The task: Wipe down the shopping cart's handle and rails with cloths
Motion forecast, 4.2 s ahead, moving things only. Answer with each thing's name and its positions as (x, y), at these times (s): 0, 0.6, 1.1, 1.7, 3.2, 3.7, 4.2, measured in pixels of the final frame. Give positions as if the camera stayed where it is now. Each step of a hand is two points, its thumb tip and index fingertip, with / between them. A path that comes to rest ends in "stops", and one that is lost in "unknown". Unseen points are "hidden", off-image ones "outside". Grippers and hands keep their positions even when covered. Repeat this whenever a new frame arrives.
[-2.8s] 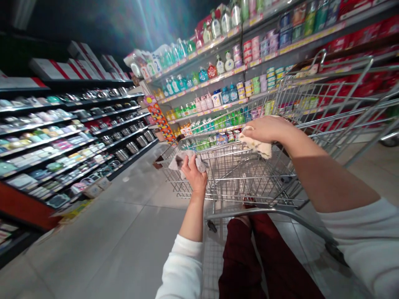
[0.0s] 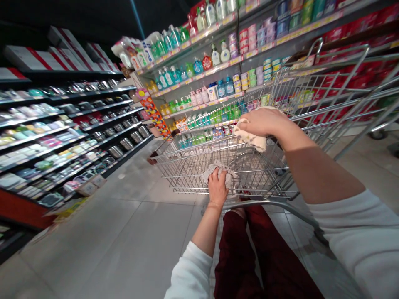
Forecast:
gray cloth: (218, 174) (218, 195) (214, 146) (221, 168) (212, 131) stops
cream spotted cloth: (252, 137) (251, 138) (252, 137) (249, 137) (265, 103) (269, 124) (272, 141)
left hand: (222, 187)/(225, 173) (220, 202)/(224, 193) (224, 160)/(224, 146) (227, 173)/(226, 160) (217, 133)/(209, 134) stops
right hand: (237, 125)/(242, 128) (237, 126)/(243, 126) (238, 125)/(243, 126) (239, 124)/(242, 127) (239, 129)/(234, 121) unknown

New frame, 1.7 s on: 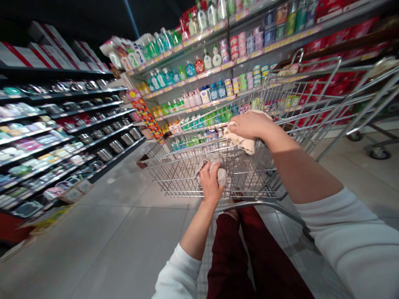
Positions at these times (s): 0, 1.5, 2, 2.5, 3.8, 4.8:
gray cloth: (213, 169) (204, 133) stops
cream spotted cloth: (241, 139) (254, 107) (258, 127) (262, 143) (271, 121) (256, 172)
left hand: (219, 175)/(218, 162) (209, 135)/(201, 136) (209, 136)/(201, 135) stops
right hand: (230, 126)/(234, 130) (230, 131)/(226, 123) unknown

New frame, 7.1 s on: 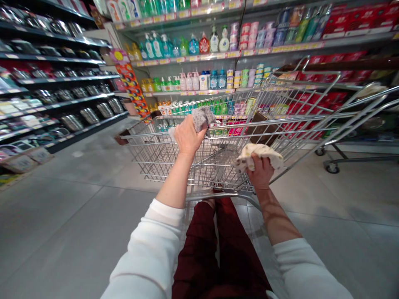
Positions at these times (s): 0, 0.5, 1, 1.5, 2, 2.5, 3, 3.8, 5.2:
cream spotted cloth: (259, 155) (292, 133) (287, 139) (265, 157) (293, 136) (243, 183) (273, 139) (237, 182) (228, 175)
right hand: (248, 163)/(251, 154) (277, 141)/(289, 129) (271, 150)/(282, 138) (260, 168)/(261, 159) (278, 148)/(297, 135) (246, 192)/(242, 181) (257, 151)/(269, 136) (237, 193)/(231, 185) (229, 181)/(223, 172)

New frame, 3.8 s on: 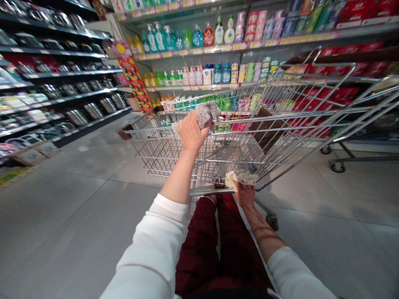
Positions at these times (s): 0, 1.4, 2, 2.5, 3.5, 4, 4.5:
cream spotted cloth: (239, 179) (230, 171) (225, 160) (221, 179) (239, 176) (248, 138) (267, 120)
left hand: (206, 119)/(200, 116) (206, 120)/(200, 116) (206, 120)/(201, 117) (206, 121)/(200, 116) (205, 118)/(200, 116) (202, 122)/(197, 122) (212, 125)/(208, 123)
right hand: (239, 189)/(233, 182) (231, 177)/(225, 168) (220, 173)/(213, 163) (220, 188)/(214, 187) (239, 184)/(234, 181) (245, 146)/(238, 139) (263, 119)/(266, 116)

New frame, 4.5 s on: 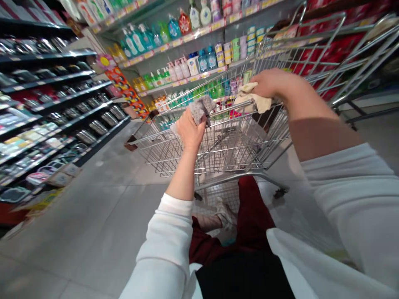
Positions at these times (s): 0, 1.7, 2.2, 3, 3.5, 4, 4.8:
gray cloth: (199, 110) (182, 134) (174, 124) (173, 127) (188, 134) (204, 166) (204, 164)
cream spotted cloth: (253, 97) hidden (263, 101) (240, 106) (227, 113) stops
left hand: (201, 115)/(197, 113) (184, 144)/(181, 134) (181, 127)/(179, 126) (180, 132)/(178, 129) (197, 147)/(193, 138) (212, 171)/(210, 160) (207, 172)/(210, 160)

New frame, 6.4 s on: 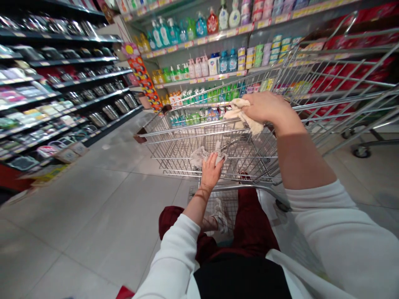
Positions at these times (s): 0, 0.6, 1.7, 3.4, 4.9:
gray cloth: (206, 157) (206, 172) (200, 160) (187, 168) (151, 146)
left hand: (217, 166)/(222, 161) (210, 181)/(216, 172) (203, 170)/(205, 161) (189, 179)/(192, 172) (158, 154)/(151, 144)

